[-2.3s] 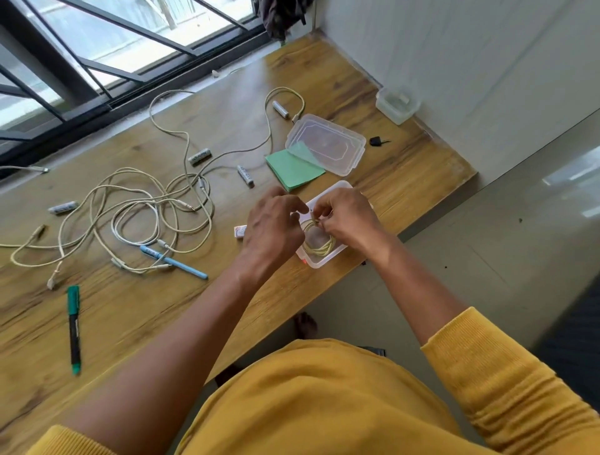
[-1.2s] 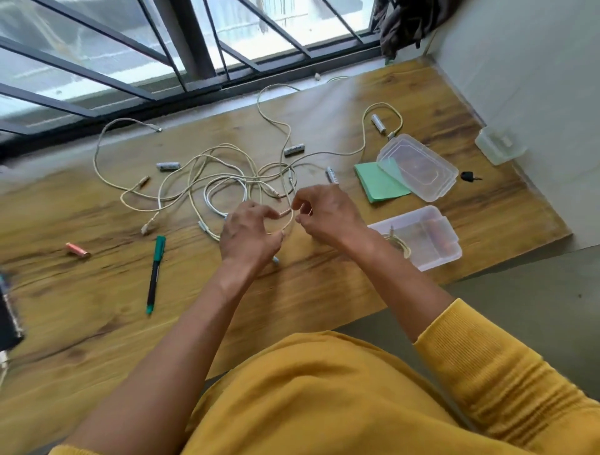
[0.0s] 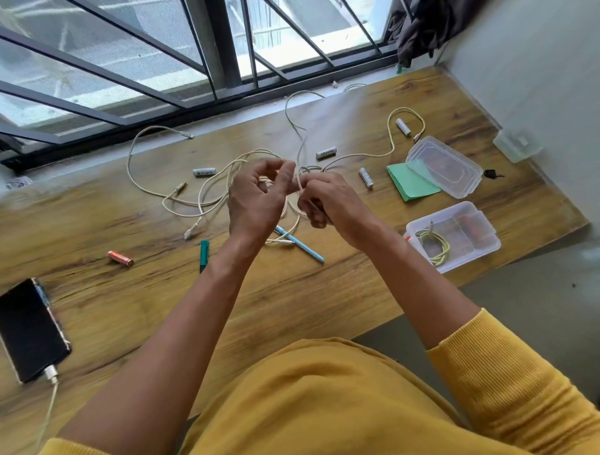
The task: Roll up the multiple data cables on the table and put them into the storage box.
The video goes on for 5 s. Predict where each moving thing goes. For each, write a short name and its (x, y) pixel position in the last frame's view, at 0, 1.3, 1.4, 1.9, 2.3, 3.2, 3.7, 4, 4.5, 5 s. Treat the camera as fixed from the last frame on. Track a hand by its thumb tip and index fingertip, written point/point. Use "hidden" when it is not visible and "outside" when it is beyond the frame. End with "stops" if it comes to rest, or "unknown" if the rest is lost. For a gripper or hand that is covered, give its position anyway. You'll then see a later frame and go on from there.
beige USB data cable: (300, 174) (331, 156) (336, 170) (358, 134) (358, 135) (335, 152) (348, 135) (356, 133) (338, 162) (336, 159)
left hand: (290, 165)/(292, 166) (329, 169)/(329, 147) (331, 162)/(330, 148) (333, 143)/(344, 165) (368, 170)/(355, 188) (341, 123)/(323, 130) (337, 159)/(336, 144) (353, 179)/(350, 158) (337, 161)/(349, 141) (316, 143)/(309, 139)
right hand: (303, 196)/(296, 206) (338, 175)/(319, 166) (344, 170)/(335, 187) (375, 104)/(359, 118) (360, 118)/(347, 111) (345, 149)/(332, 172) (367, 96)/(335, 92) (369, 105)/(347, 94) (352, 125)/(314, 168) (347, 110)/(307, 175)

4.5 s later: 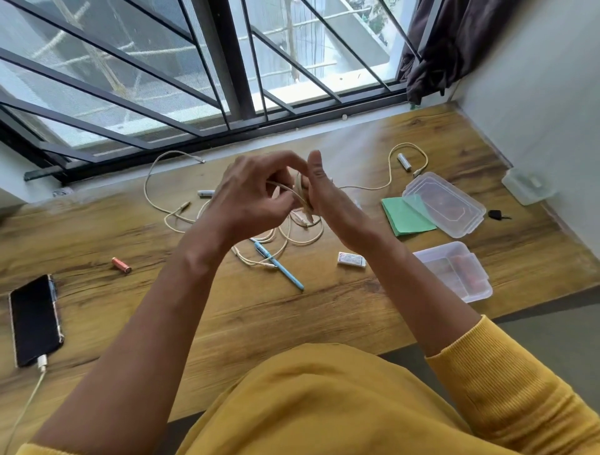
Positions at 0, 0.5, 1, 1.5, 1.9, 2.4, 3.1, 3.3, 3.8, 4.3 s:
beige USB data cable: (303, 194) (300, 191) (320, 141) (307, 178) (298, 187) (308, 144) (312, 158) (315, 166) (290, 192) (284, 197)
left hand: (297, 193)/(310, 176) (278, 175)/(275, 171) (304, 194)/(310, 179) (285, 181)/(290, 171) (272, 159)/(273, 158) (291, 180)/(301, 172) (306, 203)/(302, 184) (300, 214)/(301, 184) (287, 175)/(282, 164) (272, 169)/(278, 182)
right hand: (317, 160)/(278, 198) (303, 148)/(268, 204) (330, 106)/(294, 118) (315, 141)/(283, 174) (304, 140)/(265, 197) (317, 116)/(277, 129) (321, 129)/(291, 137) (301, 147)/(287, 147) (289, 196)/(266, 190) (282, 208)/(251, 200)

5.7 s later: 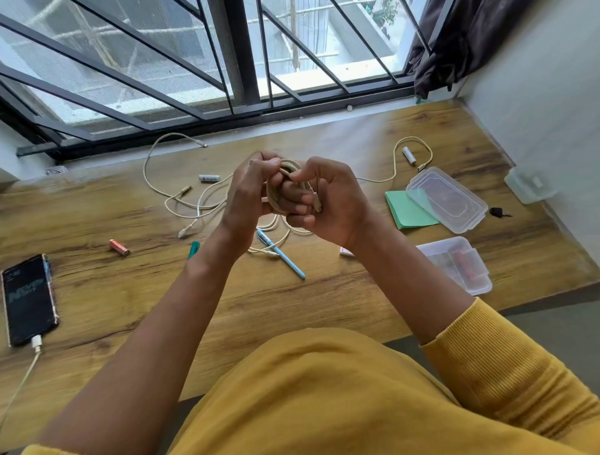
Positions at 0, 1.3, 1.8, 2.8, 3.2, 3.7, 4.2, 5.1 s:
beige USB data cable: (286, 186) (282, 188) (279, 176) (278, 180) (271, 181) (266, 183) (262, 183) (277, 187)
left hand: (276, 162)/(289, 169) (268, 152)/(271, 164) (255, 136)/(260, 153) (260, 137)/(262, 158) (241, 140)/(247, 152) (236, 144)/(246, 156) (233, 139)/(242, 157) (259, 137)/(264, 160)
right hand: (290, 179)/(276, 183) (295, 156)/(290, 152) (279, 171)/(275, 168) (282, 182)/(272, 156) (270, 194)/(256, 160) (267, 190)/(261, 164) (273, 186)/(266, 162) (278, 156)/(282, 157)

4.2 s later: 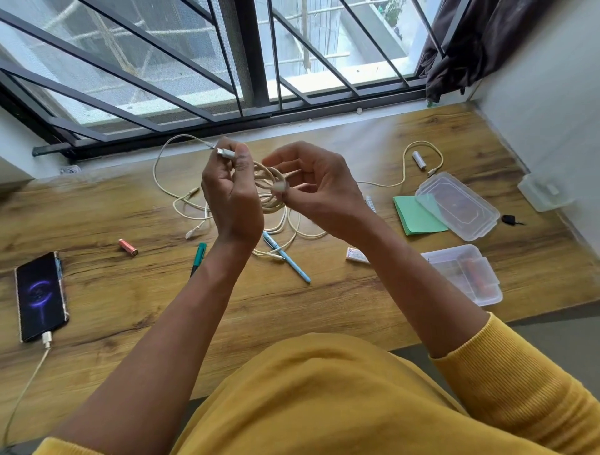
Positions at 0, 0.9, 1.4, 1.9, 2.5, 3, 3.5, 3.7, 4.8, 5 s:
beige USB data cable: (268, 188) (283, 192) (280, 188) (279, 181) (277, 182) (278, 182) (273, 179) (278, 180) (282, 178) (295, 175)
left hand: (240, 144)/(249, 162) (267, 143)/(271, 166) (252, 147)/(256, 153) (251, 140)/(256, 137) (241, 148)/(248, 146) (253, 149)/(269, 159) (247, 152)/(266, 155) (264, 145)/(279, 153) (260, 150)/(272, 151) (280, 173)/(291, 155)
right hand: (279, 192)/(272, 167) (285, 161)/(289, 163) (300, 170)/(307, 159) (294, 183)/(293, 177) (281, 184)/(279, 178) (290, 182)/(284, 151) (281, 179)/(280, 154) (286, 171)/(286, 159) (310, 156)/(313, 155) (321, 155)/(323, 154)

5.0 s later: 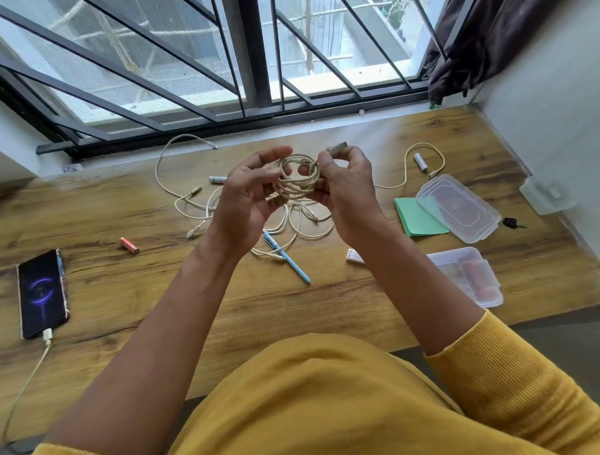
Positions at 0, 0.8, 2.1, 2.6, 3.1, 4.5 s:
beige USB data cable: (296, 175) (299, 179) (291, 189) (306, 193) (301, 189) (297, 193)
left hand: (281, 173)/(292, 155) (297, 164)/(292, 164) (275, 163)/(263, 156) (305, 181)/(298, 180) (290, 178)/(286, 163) (284, 175)/(281, 167)
right hand: (322, 155)/(324, 154) (312, 166)/(318, 160) (306, 171)/(298, 170) (313, 169)/(306, 162) (311, 166)/(307, 159) (311, 179)/(299, 179)

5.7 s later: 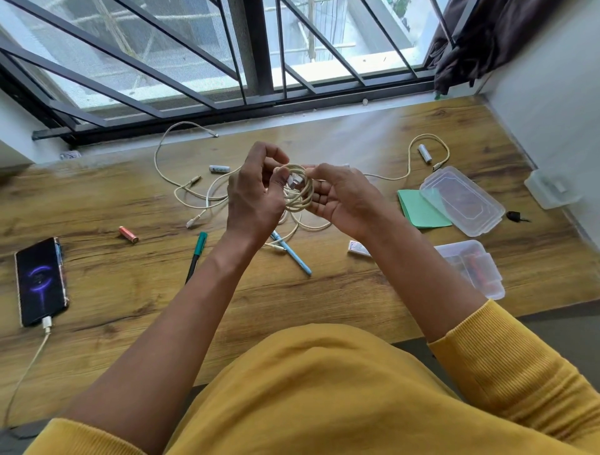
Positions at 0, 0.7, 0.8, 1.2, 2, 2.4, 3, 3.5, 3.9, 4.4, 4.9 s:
beige USB data cable: (295, 189) (289, 192) (293, 191) (301, 185) (408, 233) (451, 277) (446, 275) (442, 276) (443, 274) stops
left hand: (286, 167)/(282, 158) (283, 176)/(279, 164) (285, 175)/(281, 160) (286, 170)/(283, 151) (398, 221)/(404, 214) (435, 269)/(444, 259) (445, 272)/(449, 255) (434, 261)/(447, 253) (385, 233)/(387, 230) (269, 243)/(272, 231) (254, 245)/(257, 238)
right hand: (307, 177)/(295, 176) (306, 177)/(307, 170) (308, 178)/(306, 176) (314, 190)/(309, 181) (428, 225)/(431, 210) (467, 264)/(466, 253) (466, 263)/(474, 244) (455, 262)/(452, 253) (403, 237)/(397, 228) (294, 241)/(289, 235) (267, 235)/(264, 229)

